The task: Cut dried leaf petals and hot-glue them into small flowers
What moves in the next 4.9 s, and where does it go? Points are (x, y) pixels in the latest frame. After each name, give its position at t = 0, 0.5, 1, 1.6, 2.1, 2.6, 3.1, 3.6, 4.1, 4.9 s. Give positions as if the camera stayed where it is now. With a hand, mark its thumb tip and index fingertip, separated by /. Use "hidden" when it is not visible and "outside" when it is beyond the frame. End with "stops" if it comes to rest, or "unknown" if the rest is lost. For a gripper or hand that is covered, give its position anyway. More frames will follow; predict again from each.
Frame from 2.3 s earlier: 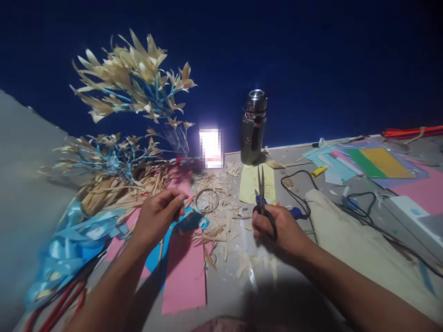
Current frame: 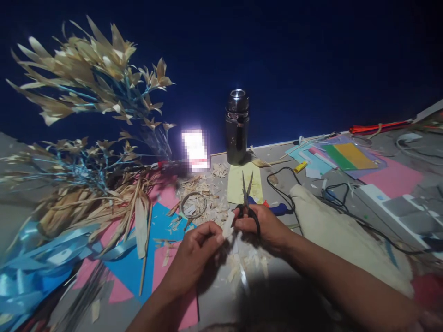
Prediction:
black-handled scissors: (246, 203) (244, 208) (245, 205) (245, 209) (244, 208) (251, 204) (248, 203) (245, 207) (245, 215) (228, 240)
small pale dried leaf petal: (228, 227) (233, 235) (233, 236) (232, 237) (232, 243) (226, 232) (228, 234) (229, 236) (227, 244) (212, 231)
left hand: (224, 232)/(219, 243) (237, 238)/(232, 245) (232, 240)/(228, 247) (233, 244)/(228, 251) (233, 244)/(228, 251) (220, 234)/(223, 237) (224, 232)/(220, 239) (225, 235)/(222, 242) (232, 245)/(223, 248) (214, 228)/(211, 235)
right hand: (232, 227)/(233, 219) (230, 241)/(234, 229) (234, 237)/(234, 227) (230, 250)/(232, 233) (232, 243)/(232, 231) (231, 231)/(237, 223) (229, 229)/(237, 222) (229, 241)/(232, 227) (226, 249)/(235, 233) (218, 262)/(229, 257)

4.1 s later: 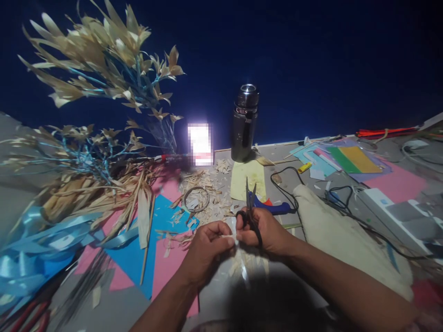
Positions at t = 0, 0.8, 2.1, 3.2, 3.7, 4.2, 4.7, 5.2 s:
black-handled scissors: (250, 210) (232, 234) (232, 242) (229, 241) (229, 239) (244, 214) (251, 212) (228, 239)
small pale dried leaf petal: (231, 238) (217, 224) (215, 230) (213, 227) (213, 230) (229, 241) (224, 228) (216, 229)
left hand: (235, 239)/(226, 242) (219, 221)/(215, 228) (217, 227)/(211, 236) (217, 226)/(209, 228) (216, 227)/(209, 230) (231, 238)/(224, 236) (236, 234)/(230, 234) (219, 225)/(213, 234)
right hand: (231, 243)/(239, 228) (221, 254)/(231, 251) (226, 266)/(243, 265) (223, 263)/(240, 270) (222, 259)/(242, 266) (227, 247)/(233, 233) (226, 234)/(236, 226) (219, 262)/(230, 265)

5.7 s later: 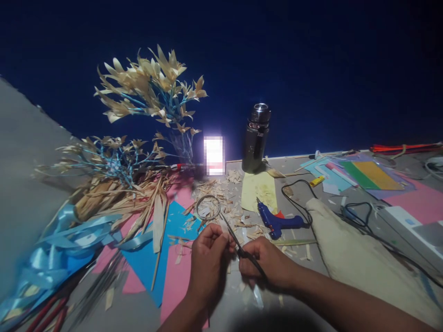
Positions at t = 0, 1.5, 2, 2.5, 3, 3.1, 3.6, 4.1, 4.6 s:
black-handled scissors: (239, 248) (251, 242) (252, 261) (252, 265) (252, 260) (251, 260) (251, 258) (251, 234) (266, 219)
small pale dried leaf petal: (227, 236) (221, 235) (224, 249) (223, 252) (223, 245) (223, 244) (223, 242) (224, 234) (246, 241)
left hand: (230, 233)/(224, 242) (224, 234)/(218, 242) (223, 249)/(219, 247) (223, 254)/(218, 254) (222, 242)/(216, 245) (222, 242)/(216, 245) (221, 239)/(217, 240) (225, 233)/(220, 237) (243, 245)/(236, 250)
right hand: (233, 273)/(249, 279) (255, 262)/(261, 274) (259, 294)/(269, 291) (259, 300)/(270, 296) (255, 292)/(270, 289) (255, 292)/(269, 288) (252, 288)/(268, 286) (248, 255)/(258, 266) (245, 256)/(245, 237)

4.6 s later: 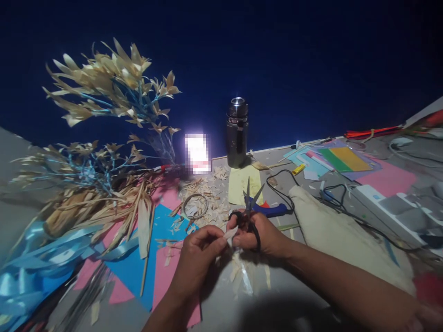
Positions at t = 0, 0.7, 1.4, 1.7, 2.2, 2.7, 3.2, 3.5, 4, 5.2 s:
black-handled scissors: (248, 211) (249, 208) (263, 192) (262, 190) (259, 191) (222, 240) (221, 242) (222, 232) (231, 220) (242, 204)
small pale dried leaf petal: (230, 234) (236, 242) (232, 239) hidden hidden hidden hidden hidden hidden hidden
thin white tape roll: (195, 207) (195, 207) (195, 207) (195, 207) (195, 207) (195, 207) (195, 207) (195, 207) (196, 207) (226, 225)
left hand: (228, 239)/(222, 245) (237, 246)/(232, 251) (231, 238)/(221, 234) (215, 194)/(206, 192) (217, 169)/(212, 168) (243, 249)/(239, 229) (233, 243)/(238, 229) (232, 244)/(231, 223) (191, 215)/(195, 223) (216, 236)/(219, 242)
right hand: (229, 249)/(231, 231) (237, 239)/(237, 229) (245, 209)/(247, 206) (247, 207)/(250, 205) (243, 209)/(247, 210) (237, 263)/(235, 262) (232, 255)/(222, 258) (227, 247)/(226, 248) (224, 234)/(234, 235) (233, 228)/(237, 218)

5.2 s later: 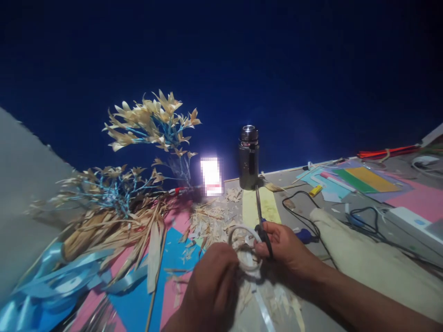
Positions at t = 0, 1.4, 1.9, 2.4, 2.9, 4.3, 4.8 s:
black-handled scissors: (261, 225) (270, 235) (265, 253) (264, 241) (252, 270) outside outside
thin white tape roll: (245, 249) (248, 274) (250, 285) (254, 288) outside (184, 225) (182, 222)
left hand: (235, 262)/(239, 269) (211, 237)/(215, 237) (239, 295)/(243, 289) (233, 273)/(231, 261) (227, 301)/(229, 317) (177, 220)/(173, 214) (173, 219)/(173, 216)
right hand: (254, 253)/(256, 242) (263, 274)/(260, 248) (255, 277)/(260, 252) (259, 274)/(260, 252) (259, 303)/(261, 278) outside outside

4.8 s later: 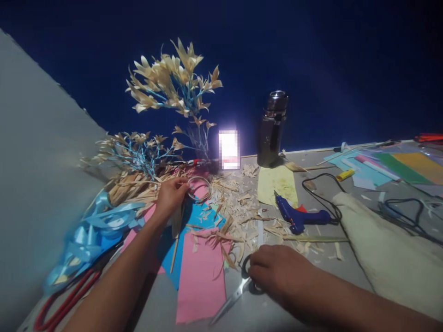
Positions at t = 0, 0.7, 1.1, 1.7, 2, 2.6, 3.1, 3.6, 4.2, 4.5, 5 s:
black-handled scissors: (244, 285) (253, 291) stops
thin wire stem: hidden hidden hidden hidden hidden (245, 225) (243, 243) (242, 241) (252, 257) (250, 260) (252, 261)
narrow dried leaf strip: hidden hidden hidden hidden hidden (232, 232) (239, 242) (243, 246) (249, 239) stops
left hand: (190, 184)/(190, 182) (226, 230)/(223, 240) (241, 246)/(242, 255) (239, 245)/(238, 256) (237, 240)/(239, 247) (227, 230)/(230, 236) (242, 232)/(237, 238) (246, 239)/(239, 245) (256, 246)/(246, 251) (257, 248)/(245, 254) (255, 245)/(242, 243)
right hand: (255, 281)/(259, 284) (254, 274)/(260, 272) (250, 279)/(257, 276) (252, 261)/(259, 264) (256, 249)/(262, 249) (256, 236)/(252, 230) (248, 247)/(248, 246) (248, 255)/(248, 250) (246, 241)/(249, 243) (250, 246)/(249, 247) (250, 248)/(251, 249)

